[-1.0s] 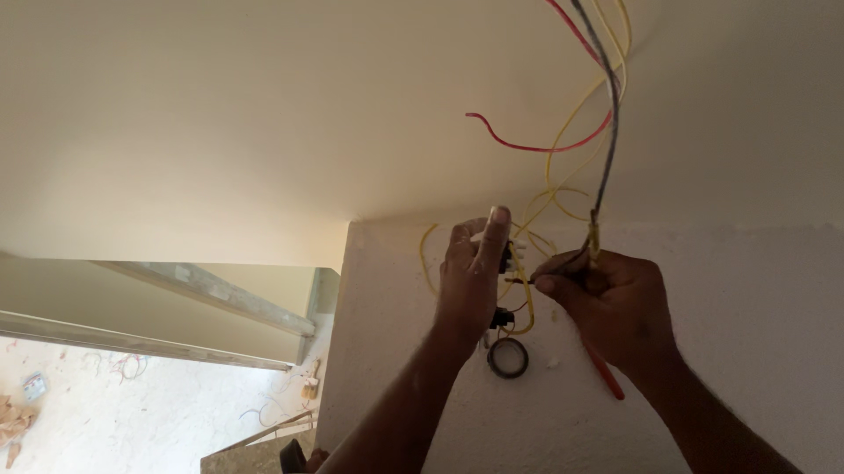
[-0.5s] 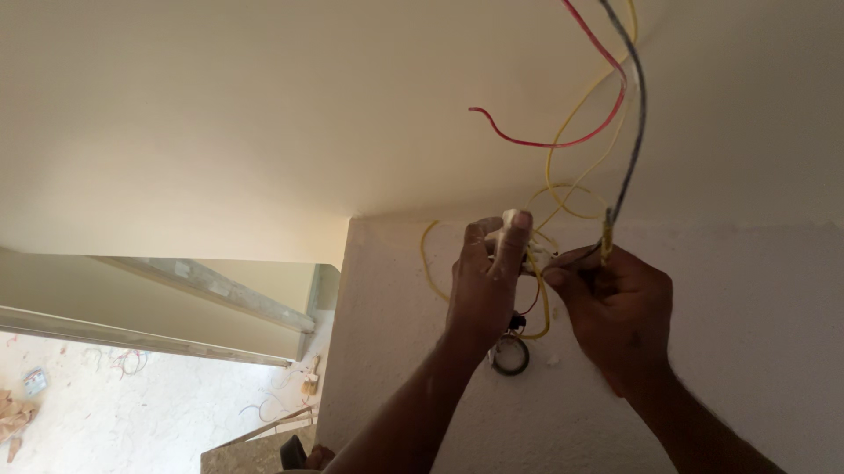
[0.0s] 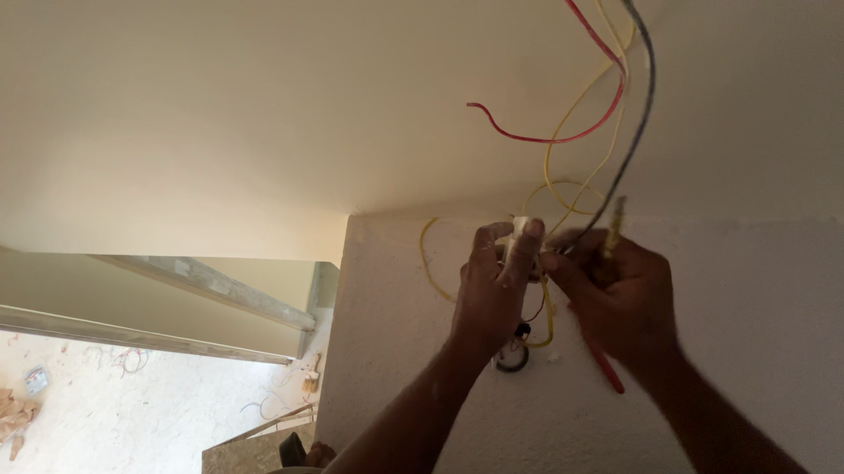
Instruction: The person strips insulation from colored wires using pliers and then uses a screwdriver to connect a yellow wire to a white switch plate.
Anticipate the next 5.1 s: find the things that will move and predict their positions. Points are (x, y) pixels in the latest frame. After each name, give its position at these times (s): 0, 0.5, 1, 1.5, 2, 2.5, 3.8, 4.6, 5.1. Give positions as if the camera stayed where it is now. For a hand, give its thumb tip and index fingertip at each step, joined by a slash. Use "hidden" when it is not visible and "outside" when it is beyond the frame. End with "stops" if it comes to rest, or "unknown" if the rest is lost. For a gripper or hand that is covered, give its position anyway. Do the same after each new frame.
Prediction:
white switch plate: (522, 274) (522, 298) (521, 308) (509, 310) (484, 280) (481, 276) (473, 266) (464, 262) (460, 263)
yellow screwdriver: (613, 230) (609, 254) (575, 272) (525, 270) (578, 292) (602, 264) (587, 272) (577, 266) (568, 274)
black wire: (644, 124) (639, 134) (611, 140) (563, 131) (532, 124) (532, 124) (566, 134) stops
left hand: (534, 227)/(515, 236) (530, 220)/(539, 258) (516, 231)/(545, 277) (517, 249)/(540, 269) (483, 212)/(510, 242) (482, 213)/(504, 235) (502, 218)/(498, 233) (494, 211)/(493, 234) (491, 214)/(488, 233)
right hand: (553, 264)/(554, 258) (555, 282)/(562, 279) (548, 298)/(552, 282) (523, 288)/(537, 286) (598, 304)/(593, 293) (613, 276)/(630, 263) (584, 291)/(608, 268) (589, 276)/(607, 275) (571, 287)/(587, 281)

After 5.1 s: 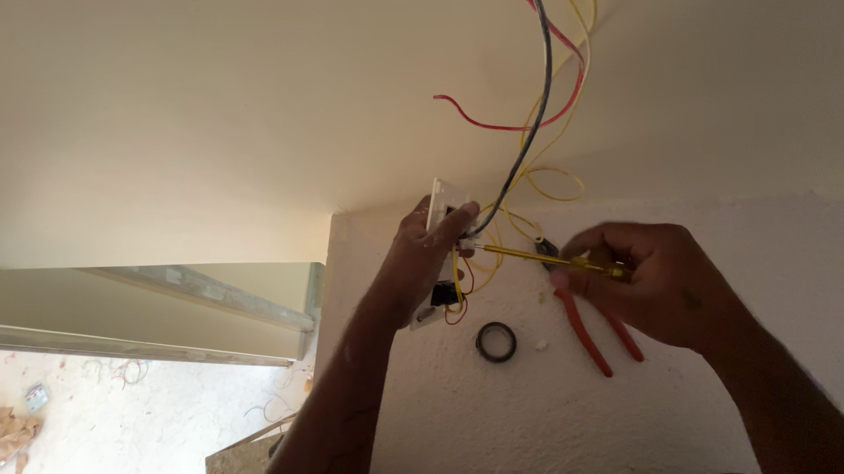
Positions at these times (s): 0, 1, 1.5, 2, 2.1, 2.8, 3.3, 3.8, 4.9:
yellow screwdriver: (554, 261) (557, 259) (547, 265) (549, 264) (552, 273) (548, 271) (546, 269) (529, 283) (528, 283)
black wire: (539, 121) (541, 122) (531, 119) (544, 122) (552, 125) (518, 120) (541, 126) (542, 128) (533, 127)
left hand: (473, 205)/(472, 224) (473, 206)/(472, 235) (466, 196)/(469, 227) (474, 207)/(471, 225) (486, 214)/(463, 210) (455, 193)/(466, 222) (458, 192)/(461, 231) (459, 196)/(458, 196) (454, 199)/(461, 215)
right hand: (557, 274)/(573, 266) (565, 269)/(584, 265) (560, 259)/(577, 289) (563, 289)/(570, 264) (559, 285)/(571, 285) (552, 280)/(561, 280) (556, 277)/(561, 273) (538, 278)/(538, 303) (535, 278)/(550, 302)

